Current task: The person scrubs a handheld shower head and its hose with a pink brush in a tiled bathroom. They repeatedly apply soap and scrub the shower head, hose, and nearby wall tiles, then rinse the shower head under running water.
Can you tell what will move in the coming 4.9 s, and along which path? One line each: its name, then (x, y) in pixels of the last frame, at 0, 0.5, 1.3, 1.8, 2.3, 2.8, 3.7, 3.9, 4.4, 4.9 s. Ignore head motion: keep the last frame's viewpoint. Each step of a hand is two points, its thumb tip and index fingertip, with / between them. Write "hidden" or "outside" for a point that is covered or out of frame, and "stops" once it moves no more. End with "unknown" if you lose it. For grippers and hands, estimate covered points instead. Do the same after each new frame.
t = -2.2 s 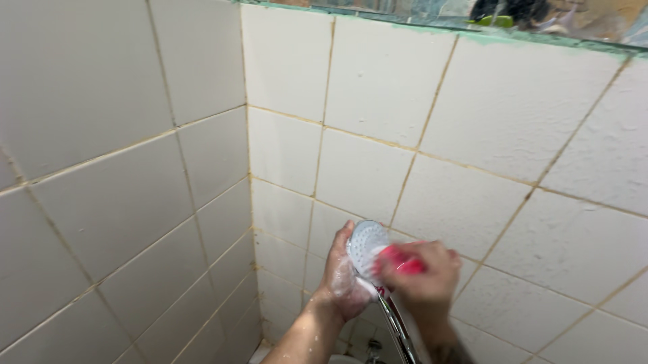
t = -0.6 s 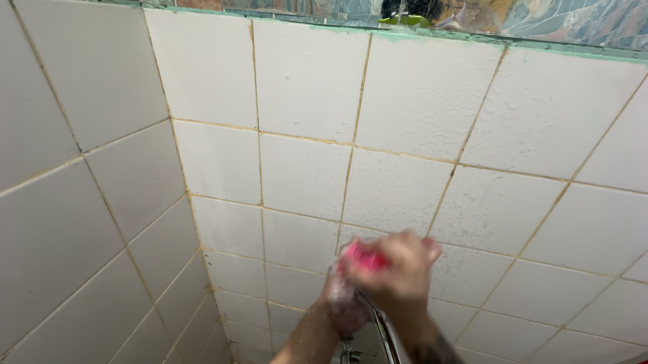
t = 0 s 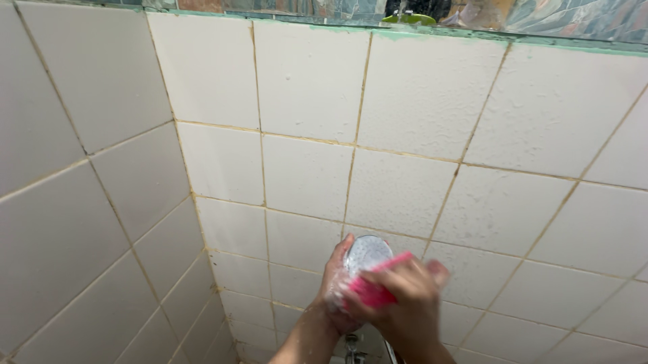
chrome handheld shower head: (368, 260) (360, 257) (367, 265) (365, 260) (365, 254) (361, 247) (360, 245) (370, 252) (367, 246) (362, 241)
pink scrub brush with white bristles: (376, 283) (365, 277) (400, 229) (403, 228) (409, 225) (407, 236) (381, 261) (403, 212) (403, 218) (404, 221)
left hand: (347, 237)/(391, 249) (341, 236)/(387, 245) (345, 231)/(389, 245) (345, 228)/(389, 243) (343, 221)/(390, 237) (340, 215)/(385, 229) (338, 218)/(390, 233) (347, 215)/(397, 231) (342, 212)/(391, 223) (339, 209)/(387, 223)
right hand: (351, 285)/(366, 279) (345, 280)/(362, 271) (376, 229)/(390, 226) (378, 226)/(390, 221) (384, 224)/(400, 219) (379, 238)/(394, 232) (357, 275)/(368, 258) (374, 217)/(389, 207) (376, 223)/(390, 213) (376, 223)/(391, 215)

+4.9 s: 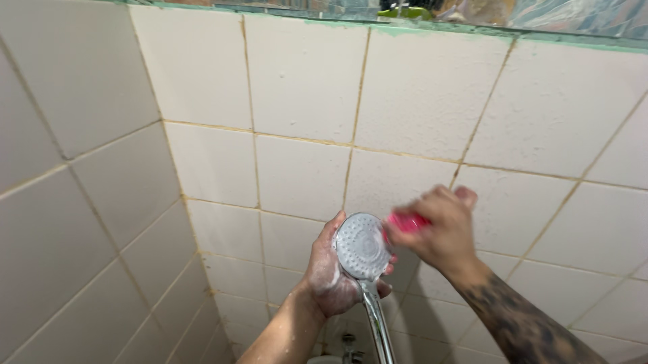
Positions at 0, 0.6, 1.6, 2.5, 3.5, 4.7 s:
chrome handheld shower head: (362, 246) (349, 222) (347, 226) (399, 198) (397, 186) (415, 218)
pink scrub brush with white bristles: (406, 224) (383, 262) (396, 247) (447, 216) (445, 201) (464, 220)
left hand: (338, 212)/(389, 227) (323, 199)/(352, 214) (349, 213)/(347, 198) (405, 183)/(389, 172) (406, 175)/(385, 157) (421, 225)/(406, 182)
right hand: (377, 227)/(392, 218) (384, 239)/(373, 246) (424, 231)/(410, 234) (475, 194)/(463, 198) (470, 176)/(462, 177) (480, 181)/(475, 208)

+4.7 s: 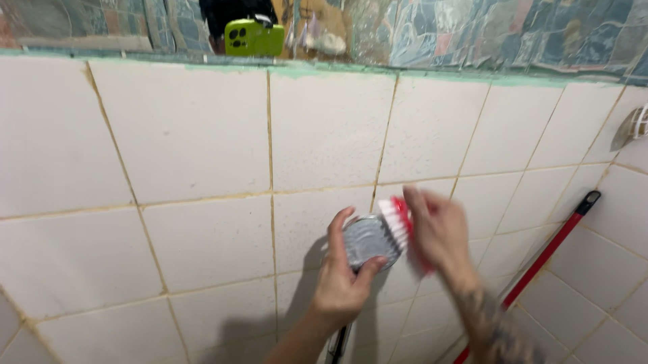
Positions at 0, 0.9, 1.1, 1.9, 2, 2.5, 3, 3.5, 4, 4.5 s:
chrome handheld shower head: (370, 244) (379, 252) (381, 254) (361, 279) (353, 278) (340, 274) (358, 267) (358, 248) (359, 237) (385, 218)
pink scrub brush with white bristles: (403, 229) (372, 220) (394, 208) (370, 263) (361, 267) (328, 283) (317, 299) (327, 295) (333, 296) (352, 321)
left hand: (378, 250)/(349, 210) (400, 273)/(388, 245) (394, 271)/(389, 250) (374, 286)/(370, 269) (369, 285)/(366, 271) (353, 278)/(339, 258) (308, 257)/(304, 273) (318, 247)/(313, 275) (323, 247)/(311, 269) (360, 282)/(337, 303)
right hand: (408, 190)/(408, 215) (322, 249)/(337, 242) (368, 205)/(384, 205) (391, 233)/(373, 233) (384, 237)/(361, 238) (363, 262)/(343, 266) (385, 252)/(360, 256) (376, 236)/(355, 241) (379, 226)/(358, 226) (415, 210)/(388, 204)

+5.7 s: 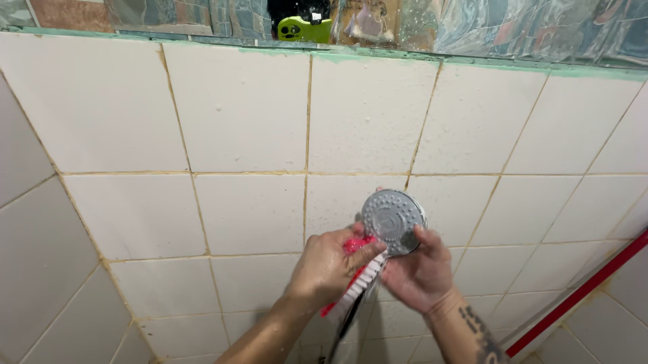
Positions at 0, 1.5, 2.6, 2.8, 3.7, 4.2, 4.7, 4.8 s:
chrome handheld shower head: (393, 221) (415, 220) (442, 192) (407, 219) (401, 228) (397, 219) (419, 219) (437, 213)
pink scrub brush with white bristles: (357, 273) (383, 261) (345, 283) (380, 262) (368, 283) (361, 273) (353, 279) (352, 291)
left hand: (384, 245)/(367, 247) (398, 277)/(367, 264) (375, 284)/(351, 275) (399, 268)/(372, 268) (393, 300)/(369, 263) (380, 275)/(362, 252) (350, 247)/(343, 259) (347, 257)/(342, 269)
right hand: (413, 227)/(375, 200) (420, 220)/(424, 185) (437, 193)/(441, 160) (408, 220)/(409, 184) (420, 219)/(402, 195) (369, 216)/(411, 189) (417, 227)/(430, 189) (433, 220)/(450, 182)

